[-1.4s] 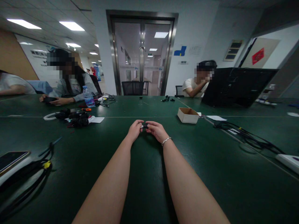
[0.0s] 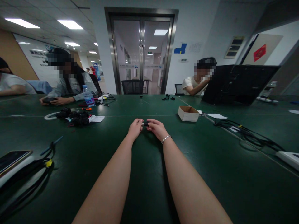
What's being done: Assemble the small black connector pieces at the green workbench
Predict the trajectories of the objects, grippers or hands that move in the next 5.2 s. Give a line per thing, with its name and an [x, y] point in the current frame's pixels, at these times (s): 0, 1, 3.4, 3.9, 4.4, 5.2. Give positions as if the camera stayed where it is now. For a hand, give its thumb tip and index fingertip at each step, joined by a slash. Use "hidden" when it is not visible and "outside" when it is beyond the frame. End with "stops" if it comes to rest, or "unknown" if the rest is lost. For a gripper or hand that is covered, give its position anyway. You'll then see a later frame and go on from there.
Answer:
black connector housing: [146, 124] [146, 124] hidden [130, 132] [147, 125] [146, 123]

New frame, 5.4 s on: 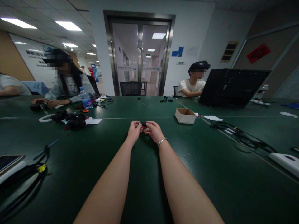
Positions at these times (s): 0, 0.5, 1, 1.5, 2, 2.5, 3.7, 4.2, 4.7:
left hand: [141, 124]/[140, 122] [141, 124]/[141, 125] [139, 121]/[140, 129] [138, 121]/[137, 131] [139, 123]/[139, 129] [139, 123]/[140, 124] stops

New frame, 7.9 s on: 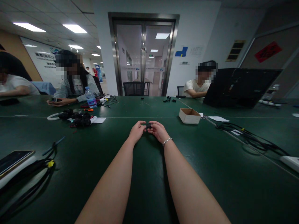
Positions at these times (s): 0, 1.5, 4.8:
right hand: [150, 126]/[149, 122] [148, 126]/[149, 123] [142, 130]/[143, 127]

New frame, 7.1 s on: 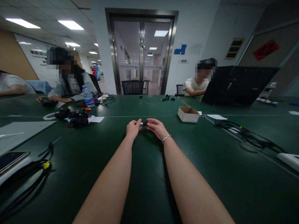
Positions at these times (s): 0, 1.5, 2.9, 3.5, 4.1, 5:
left hand: [141, 119]/[140, 125] [143, 123]/[143, 120] [144, 123]/[145, 121] [143, 123]/[145, 122] [143, 121]/[145, 122] [142, 119]/[143, 127]

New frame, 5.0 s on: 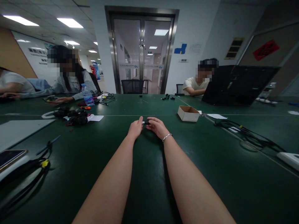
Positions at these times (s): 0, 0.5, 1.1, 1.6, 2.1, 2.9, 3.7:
left hand: [142, 118]/[143, 126] [142, 119]/[142, 118] [142, 121]/[143, 119] [141, 121]/[143, 119] [142, 121]/[143, 119] [142, 117]/[142, 124] [146, 122]/[143, 125]
right hand: [149, 122]/[148, 118] [148, 122]/[148, 119] [148, 122]/[148, 119] [148, 122]/[148, 119] [148, 122]/[148, 119] [147, 122]/[148, 119] [143, 129]/[143, 124]

